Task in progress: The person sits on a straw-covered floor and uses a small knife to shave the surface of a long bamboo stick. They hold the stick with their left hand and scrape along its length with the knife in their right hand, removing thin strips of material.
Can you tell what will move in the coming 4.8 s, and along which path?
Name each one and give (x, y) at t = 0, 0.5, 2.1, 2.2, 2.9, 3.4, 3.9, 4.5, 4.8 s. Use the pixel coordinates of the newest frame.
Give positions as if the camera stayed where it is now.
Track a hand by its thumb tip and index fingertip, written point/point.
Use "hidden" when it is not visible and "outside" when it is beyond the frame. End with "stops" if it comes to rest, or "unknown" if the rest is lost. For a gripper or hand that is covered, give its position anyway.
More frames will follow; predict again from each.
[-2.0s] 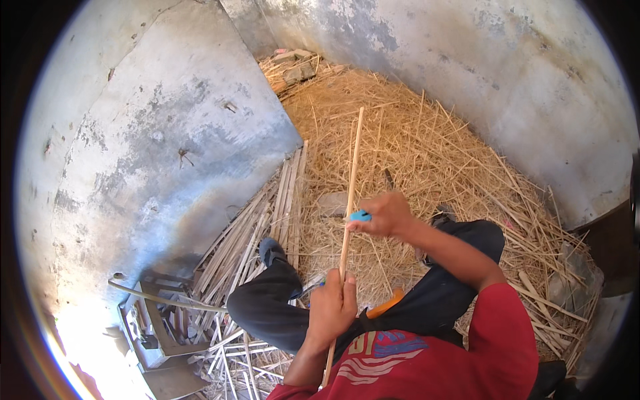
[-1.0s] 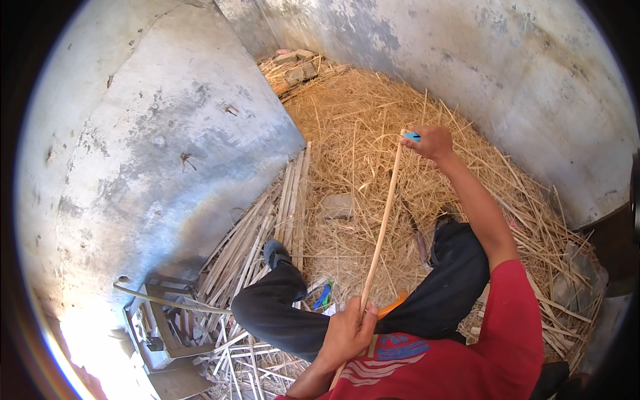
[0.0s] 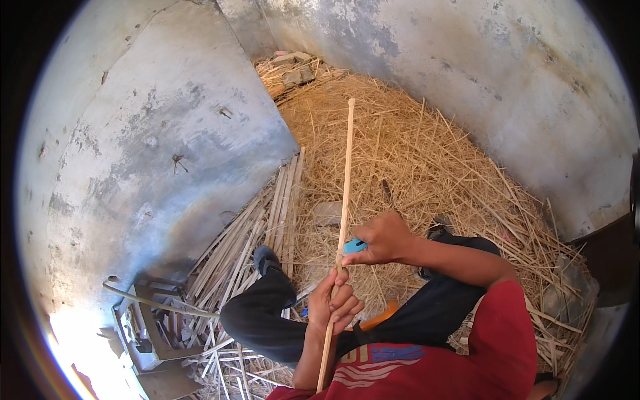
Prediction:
long bamboo stick: (342, 238) (345, 250) (347, 257) (348, 256) (331, 261) (344, 256) (347, 257) (353, 261) (375, 273)
small blue knife: (354, 246) (361, 219) (364, 214) (369, 202) (415, 145) (359, 230) (360, 223) (370, 217) (414, 147)
left hand: (332, 269)/(339, 282) (339, 275)/(348, 288) (337, 296)/(344, 311) (338, 297)/(345, 313) (320, 303)/(330, 316) (334, 275)/(341, 288) (339, 276)/(344, 291) (342, 285)/(350, 304) (356, 319)/(359, 339)
right hand: (346, 254)/(369, 233) (351, 238)/(374, 219) (355, 224)/(379, 211) (356, 217)/(382, 204) (408, 143)/(414, 157) (346, 250)/(369, 232) (349, 238)/(370, 223) (362, 218)/(372, 205) (403, 151)/(424, 156)

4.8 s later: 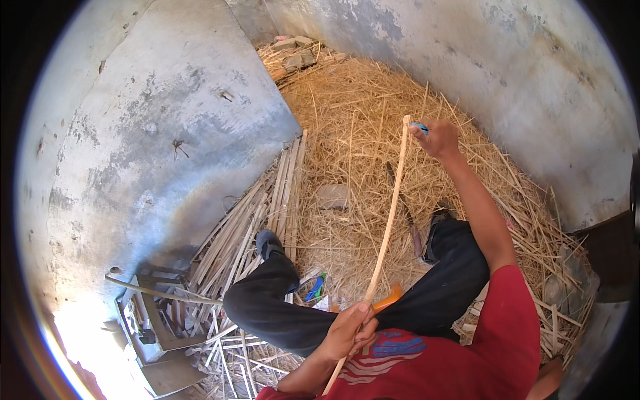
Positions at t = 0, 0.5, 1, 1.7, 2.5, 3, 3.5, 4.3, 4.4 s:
long bamboo stick: (382, 255) (346, 253) (347, 239) (349, 236) (376, 244) (395, 258) (355, 228) (372, 267) (339, 244)
small blue knife: (420, 128) (421, 128) (362, 220) (365, 209) (406, 132) (391, 165) (371, 205) (464, 105) (448, 125)
left hand: (362, 302)/(365, 324) (334, 293)/(342, 309) (340, 261)/(346, 279) (348, 265)/(350, 281) (367, 292)/(368, 305) (362, 332)/(364, 343) (346, 278)/(350, 294) (350, 342)/(355, 347) (335, 316)/(343, 318)
right hand: (409, 131)/(429, 137) (414, 124)/(422, 140) (348, 235)/(375, 221) (354, 221)/(368, 204) (392, 131)/(411, 139) (450, 102)/(453, 122) (363, 209)/(380, 203) (460, 105)/(460, 123) (454, 111)/(459, 130)

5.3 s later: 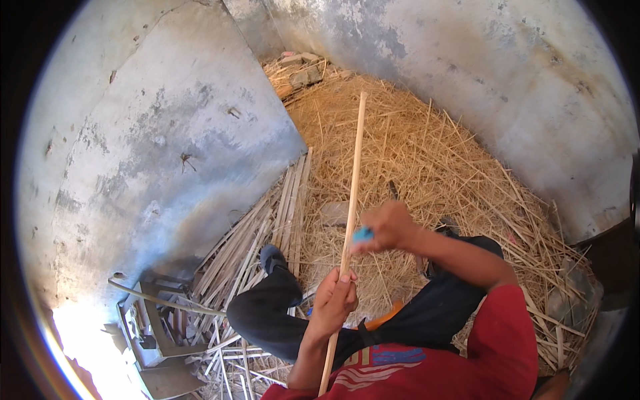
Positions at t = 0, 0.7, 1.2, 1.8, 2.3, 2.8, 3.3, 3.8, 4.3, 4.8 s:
long bamboo stick: (349, 238) (354, 241) (377, 272) (335, 265) (347, 250) (350, 248) (362, 259) (352, 254) (350, 260) (371, 272)
small blue knife: (362, 235) (369, 215) (417, 152) (398, 166) (364, 231) (364, 233) (389, 177) (377, 184) (371, 199) (410, 151)
left hand: (345, 275)/(355, 278) (351, 283)/(358, 289) (361, 327)/(365, 334) (336, 303)/(340, 308) (349, 285)/(351, 288) (354, 286)/(351, 287) (361, 298)/(356, 298) (355, 295)/(354, 299) (357, 305)/(351, 306) (371, 324)/(364, 325)
right hand: (352, 253)/(378, 229) (360, 219)/(377, 205) (403, 157)/(426, 158) (386, 170)/(400, 174) (353, 247)/(376, 233) (357, 237)/(379, 223) (370, 195)/(389, 195) (361, 210)/(380, 198) (362, 212)/(377, 204) (401, 154)/(418, 157)

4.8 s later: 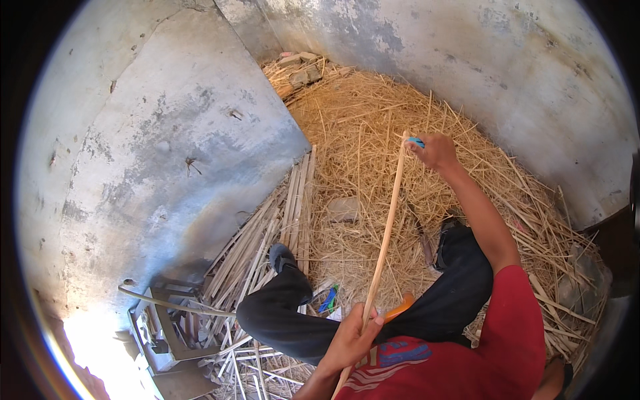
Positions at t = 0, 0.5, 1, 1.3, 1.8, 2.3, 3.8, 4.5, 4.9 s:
long bamboo stick: (381, 264) (356, 248) (361, 241) (357, 237) (364, 239) (383, 255) (351, 240) (352, 242) (350, 247)
small blue knife: (415, 142) (398, 187) (374, 239) (372, 228) (384, 197) (416, 138) (367, 215) (371, 208) (369, 207)
left hand: (382, 316)/(375, 318) (351, 282)/(358, 292) (360, 273)/(364, 283) (364, 274)/(363, 284) (370, 293)/(364, 296) (382, 328)/(372, 328) (354, 287)/(344, 258) (353, 291)/(344, 261) (351, 294)/(343, 266)
right hand: (406, 145)/(423, 148) (390, 191)/(402, 187) (367, 245)/(392, 226) (365, 235)/(388, 219) (372, 205)/(394, 195) (416, 130)/(430, 135) (356, 234)/(383, 220) (360, 218)/(382, 206) (360, 216)/(385, 206)

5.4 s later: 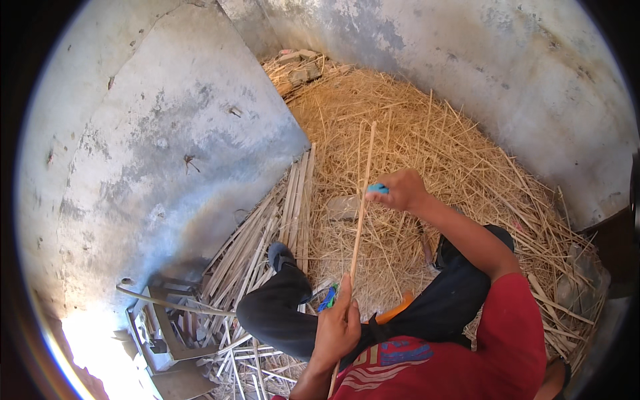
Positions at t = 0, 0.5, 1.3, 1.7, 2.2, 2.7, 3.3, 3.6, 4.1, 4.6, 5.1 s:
long bamboo stick: (355, 256) (378, 274) (362, 237) (361, 242) (350, 244) (360, 254) (380, 262) (359, 271) (351, 234) (353, 236) (360, 239)
small blue knife: (377, 189) (378, 190) (379, 193) (380, 184) (368, 199) (383, 180) (421, 135) (404, 167) (365, 233) (369, 199) (381, 178)
left hand: (355, 305)/(347, 277) (359, 338)/(352, 313) (362, 282)/(358, 256) (362, 288)/(356, 263) (356, 291)/(342, 261) (367, 303)/(348, 274) (373, 314)/(363, 285) (348, 341)/(342, 315) (350, 277)/(352, 257) (362, 285)/(349, 261) (368, 298)/(353, 273)
right hand: (369, 194)/(389, 190) (436, 130)/(447, 150) (362, 220)/(390, 207) (366, 200)/(389, 194) (356, 214)/(382, 202) (370, 189)/(395, 186) (404, 135)/(425, 149) (456, 111)/(459, 135) (357, 249)/(382, 228) (359, 212)/(386, 202) (367, 194)/(393, 188)

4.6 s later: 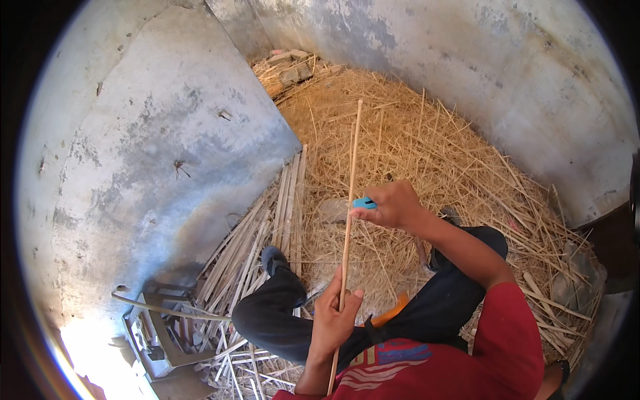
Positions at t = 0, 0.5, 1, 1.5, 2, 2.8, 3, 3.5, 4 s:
long bamboo stick: (347, 242) (354, 245) (359, 254) (368, 270) (353, 271) (357, 281) (361, 284) (344, 230) (348, 234)
small blue knife: (363, 204) (375, 182) (381, 178) (405, 139) (409, 134) (388, 158) (383, 172) (364, 220) (361, 228)
left hand: (357, 292)/(344, 267) (364, 305)/(348, 279) (371, 314)/(351, 283) (361, 335)/(351, 309) (346, 341)/(341, 319) (351, 345)/(344, 323) (351, 359)/(348, 340) (343, 279)/(347, 256) (351, 281)/(343, 256)
right hand: (353, 218)/(381, 207) (360, 199)/(387, 192) (370, 185)/(391, 178) (394, 147)/(418, 147) (400, 142)/(420, 142) (381, 166)/(401, 161) (437, 127)/(443, 139) (357, 236)/(374, 216) (353, 245)/(373, 221)

